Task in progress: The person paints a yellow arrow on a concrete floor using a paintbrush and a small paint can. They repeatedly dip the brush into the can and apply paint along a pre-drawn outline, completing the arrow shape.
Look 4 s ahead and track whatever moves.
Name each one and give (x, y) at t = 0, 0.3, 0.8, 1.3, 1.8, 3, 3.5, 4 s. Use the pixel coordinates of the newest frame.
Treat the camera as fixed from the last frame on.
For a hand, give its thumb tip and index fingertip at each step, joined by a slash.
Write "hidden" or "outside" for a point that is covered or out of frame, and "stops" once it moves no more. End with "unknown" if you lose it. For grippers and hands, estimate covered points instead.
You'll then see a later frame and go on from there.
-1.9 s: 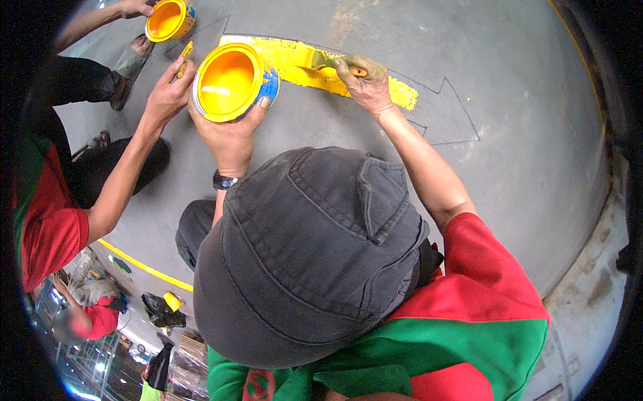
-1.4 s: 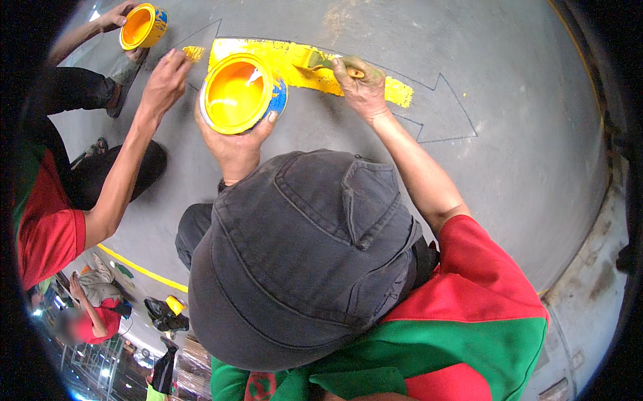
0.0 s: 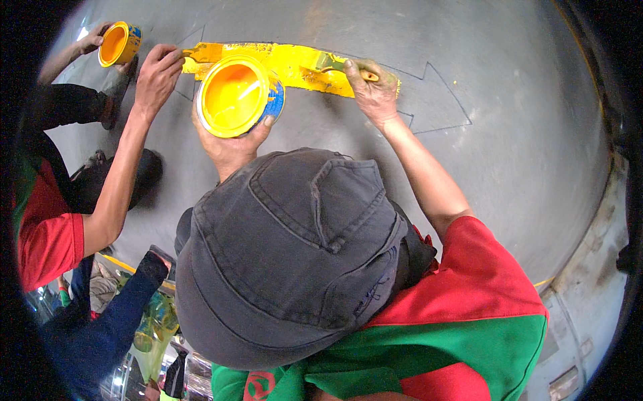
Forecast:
blue can of yellow paint: (239, 96) (240, 99) (245, 100) (247, 100) (243, 99) (243, 98) (251, 97) (318, 77)
paintbrush with green and yellow handle: (340, 65) (359, 72) (368, 75) (360, 69) (368, 72) (394, 80) (406, 81) (368, 87)
left hand: (272, 116)/(210, 84) (273, 117)/(211, 87) (276, 118)/(217, 83) (277, 117)/(220, 83) (275, 118)/(215, 84) (273, 116)/(223, 81) (284, 115)/(242, 74) (330, 104)/(297, 50)
right hand: (347, 65)/(351, 65) (365, 69)/(367, 69) (375, 72)/(377, 73) (366, 68)/(366, 69) (377, 69)/(376, 69) (404, 74)/(402, 78) (420, 75)/(418, 81) (376, 83)/(379, 85)

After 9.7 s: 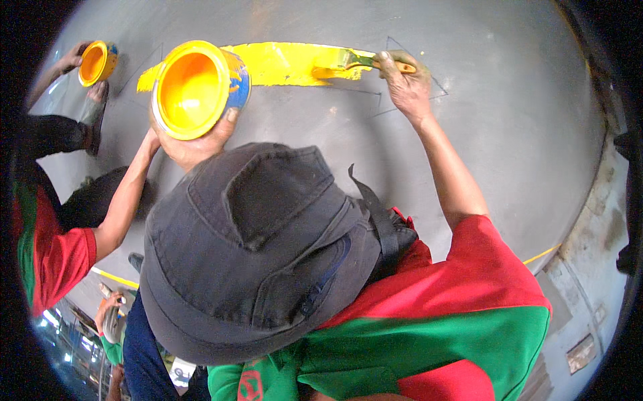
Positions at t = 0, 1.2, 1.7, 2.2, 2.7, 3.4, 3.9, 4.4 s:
blue can of yellow paint: hidden (154, 108) (80, 138) (136, 133) (161, 104) (175, 216) (262, 265) (268, 244)
paintbrush with green and yellow handle: (366, 62) (336, 62) (337, 49) (370, 68) (367, 59) (310, 54) (289, 51) (312, 52)
right hand: (380, 56)/(376, 61) (343, 59)/(346, 60) (353, 32)/(356, 41) (387, 51)/(391, 59) (377, 44)/(380, 49) (308, 56)/(310, 51) (290, 50)/(295, 44) (317, 50)/(320, 46)

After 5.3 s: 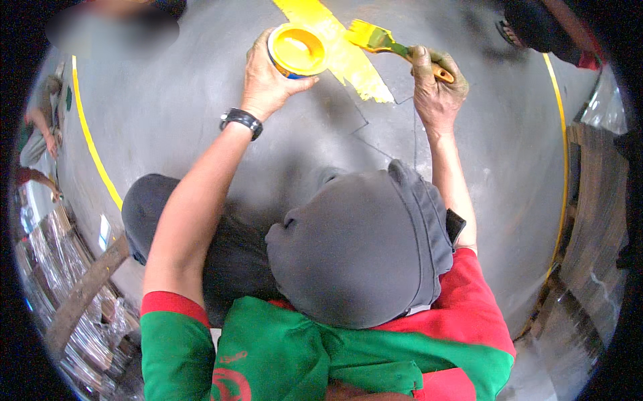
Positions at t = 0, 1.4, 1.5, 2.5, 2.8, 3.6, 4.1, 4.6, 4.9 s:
blue can of yellow paint: (297, 51) (244, 25) (236, 28) (191, 87) (191, 90) (197, 86) (207, 85) (219, 86) (219, 83)
paintbrush with green and yellow handle: (398, 49) (355, 62) (355, 61) (360, 66) (351, 64) (369, 88) (374, 95) (361, 78) (364, 84)
left hand: (314, 76)/(281, 30) (263, 23)/outside (249, 26)/outside (185, 110)/(172, 64) (188, 110)/(173, 67) (183, 108)/(175, 69) (187, 107)/(185, 68) (197, 105)/(195, 68) (202, 104)/(196, 62)
right hand: (409, 53)/(409, 56) (359, 62)/(362, 63) (360, 62)/(362, 63) (365, 66)/(369, 67) (355, 61)/(359, 64) (375, 87)/(379, 90) (381, 94)/(383, 96) (365, 76)/(367, 76) (368, 83)/(370, 85)

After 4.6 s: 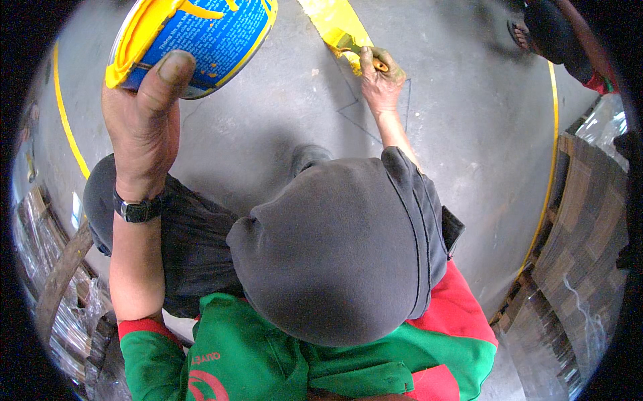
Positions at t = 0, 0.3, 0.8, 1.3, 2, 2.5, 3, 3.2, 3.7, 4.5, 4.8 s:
blue can of yellow paint: (193, 42) (192, 38) (187, 44) (182, 44) (188, 43) (315, 33) (346, 47) (330, 31) outside (205, 28) (200, 32)
paintbrush with green and yellow handle: (359, 51) (361, 58) (368, 72) (371, 82) (379, 87) (443, 61) (378, 64) (400, 62) (376, 86) (372, 82) (366, 73)
left hand: (160, 65)/(168, 21) (165, 63)/(168, 14) (155, 68)/(161, 14) (150, 66)/(157, 17) (168, 65)/(171, 19) (314, 62)/(301, 1) (340, 70)/(342, 12) (332, 59)/(317, 1) (353, 2)/outside (194, 30)/outside (191, 28)/outside
right hand: (363, 49)/(366, 50) (366, 57)/(367, 59) (371, 71)/(373, 73) (375, 83)/(378, 85) (382, 87)/(386, 91) (473, 71)/(465, 70) (376, 56)/(381, 57) (415, 59)/(412, 59) (380, 88)/(383, 88) (377, 83)/(381, 85) (367, 71)/(372, 70)

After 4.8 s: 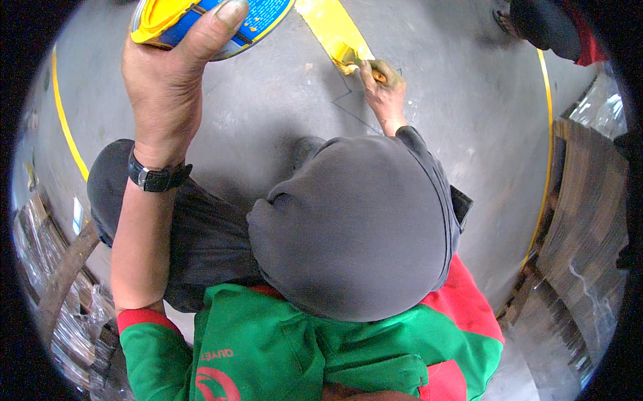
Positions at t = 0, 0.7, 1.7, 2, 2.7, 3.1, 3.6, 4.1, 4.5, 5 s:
blue can of yellow paint: (213, 20) (208, 26) (217, 26) (223, 22) outside (322, 29) (361, 65) (343, 53) (326, 14) (325, 1)
paintbrush with green and yellow handle: (362, 65) (371, 86) (372, 96) (379, 93) (373, 96) (405, 115) (385, 87) (409, 102) (388, 113) (387, 116)
left hand: (206, 14)/outside (180, 34)/(179, 8) (191, 36)/(193, 5) (199, 32)/(202, 4) (307, 36)/outside (331, 62)/(321, 5) (350, 88)/(363, 33) (342, 76)/(338, 24) (345, 47)/outside (315, 8)/outside
right hand: (362, 62)/(367, 62) (372, 86)/(376, 85) (377, 95)/(379, 97) (385, 95)/(387, 97) (377, 96)/(378, 97) (413, 121)/(409, 121) (386, 85)/(390, 85) (423, 105)/(419, 107) (396, 117)/(395, 118) (394, 119)/(394, 121)

